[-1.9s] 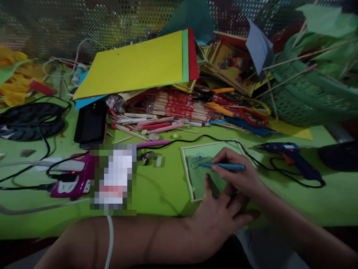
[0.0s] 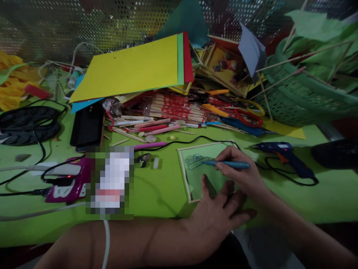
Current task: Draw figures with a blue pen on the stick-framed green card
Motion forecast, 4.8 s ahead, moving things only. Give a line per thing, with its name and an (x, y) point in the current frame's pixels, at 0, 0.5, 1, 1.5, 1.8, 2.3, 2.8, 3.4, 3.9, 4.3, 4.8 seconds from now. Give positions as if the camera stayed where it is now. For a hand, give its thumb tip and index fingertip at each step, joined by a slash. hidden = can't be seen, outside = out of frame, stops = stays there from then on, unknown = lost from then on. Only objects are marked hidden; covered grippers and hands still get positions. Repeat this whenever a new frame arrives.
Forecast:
blue pen: (226, 164) (223, 165) (223, 164) (229, 161) (228, 162) (227, 163) (227, 162) (276, 149) (283, 149) (267, 145) (262, 143)
stick-framed green card: (211, 171) (211, 171) (211, 171) (211, 171) (211, 171) (211, 171) (211, 171) (211, 171) (213, 172) (209, 173) (205, 175)
left hand: (237, 218)/(253, 213) (236, 218)/(252, 212) (236, 218)/(252, 213) (237, 217)/(253, 212) (237, 216)/(252, 212) (238, 217)/(252, 212) (236, 217)/(252, 211) (238, 236)/(253, 211) (233, 233)/(251, 210) (241, 234)/(248, 204) (235, 229)/(246, 204)
right hand: (215, 163)/(219, 163) (213, 163)/(216, 164) (213, 163)/(217, 164) (219, 159)/(222, 161) (218, 161)/(222, 162) (217, 162)/(221, 163) (218, 160)/(222, 161) (270, 146)/(272, 145) (283, 146)/(278, 144) (266, 143)/(264, 141) (263, 139)/(261, 138)

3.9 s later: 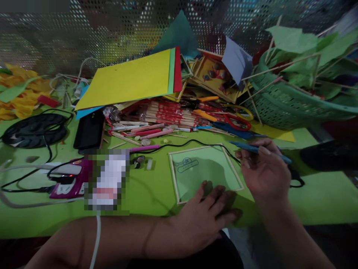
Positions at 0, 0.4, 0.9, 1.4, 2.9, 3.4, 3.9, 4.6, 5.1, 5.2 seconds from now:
blue pen: (260, 151) (247, 148) (244, 146) (233, 153) (221, 163) (220, 164) (224, 163) (234, 161) (227, 163) (224, 164)
stick-framed green card: (204, 173) (200, 174) (196, 177) (196, 179) stops
left hand: (221, 232)/(238, 210) (227, 233)/(235, 205) stops
right hand: (258, 149)/(256, 146) (246, 145)/(245, 144) (244, 142)/(244, 142) (227, 151)/(227, 146) (214, 160)/(218, 162) (212, 162)/(217, 164) (217, 160)/(221, 162) (226, 157)/(231, 160) (219, 160)/(224, 162) (216, 161)/(221, 163)

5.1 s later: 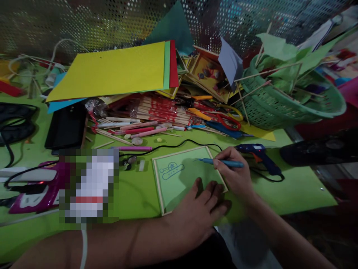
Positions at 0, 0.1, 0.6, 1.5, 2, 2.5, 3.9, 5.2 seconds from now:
right hand: (214, 159)/(218, 161) (211, 160)/(216, 162) (208, 162)/(213, 164) (217, 157)/(222, 159) (217, 159)/(221, 162) (210, 165)/(215, 166) (221, 159)/(226, 162) (213, 162)/(218, 163)

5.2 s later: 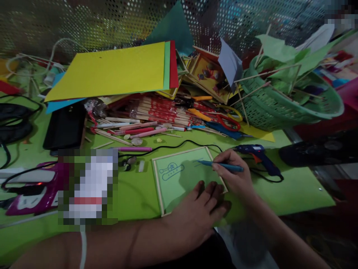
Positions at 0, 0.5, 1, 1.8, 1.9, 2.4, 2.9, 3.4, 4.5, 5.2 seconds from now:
blue pen: (221, 165) (217, 169) (221, 167) (228, 163) (228, 162) (225, 162) (225, 161) (223, 165) (215, 166) (218, 168)
right hand: (212, 163)/(218, 164) (209, 167)/(214, 168) (213, 165)/(219, 167) (221, 159)/(226, 162) (220, 159)/(225, 161) (217, 159)/(221, 161) (217, 159)/(222, 161) (215, 162)/(220, 163) (208, 165)/(212, 166) (211, 166)/(216, 166)

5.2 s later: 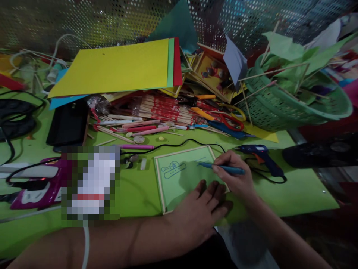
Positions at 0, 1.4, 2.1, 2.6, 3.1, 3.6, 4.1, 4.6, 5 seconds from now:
blue pen: (221, 167) (216, 167) (214, 170) (218, 170) (229, 163) (229, 162) (228, 162) (231, 163) (231, 165)
right hand: (214, 165)/(218, 166) (208, 165)/(211, 165) (207, 168)/(211, 169) (210, 168)/(215, 170) (221, 160)/(226, 162) (221, 159)/(226, 162) (220, 159)/(225, 162) (223, 159)/(228, 163) (223, 161)/(228, 165)

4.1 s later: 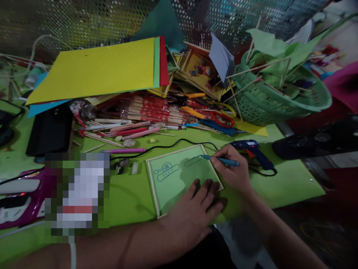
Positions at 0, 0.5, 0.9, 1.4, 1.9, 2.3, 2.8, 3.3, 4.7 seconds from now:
blue pen: (220, 160) (223, 161) (223, 162) (226, 159) (214, 162) (212, 162) (211, 162) (209, 162) (213, 157)
right hand: (212, 157)/(217, 160) (215, 157)/(220, 161) (215, 159)/(220, 163) (218, 156)/(222, 157) (206, 161)/(210, 160) (204, 162)/(208, 161) (204, 162)/(207, 162) (201, 162)/(203, 161) (206, 156)/(209, 156)

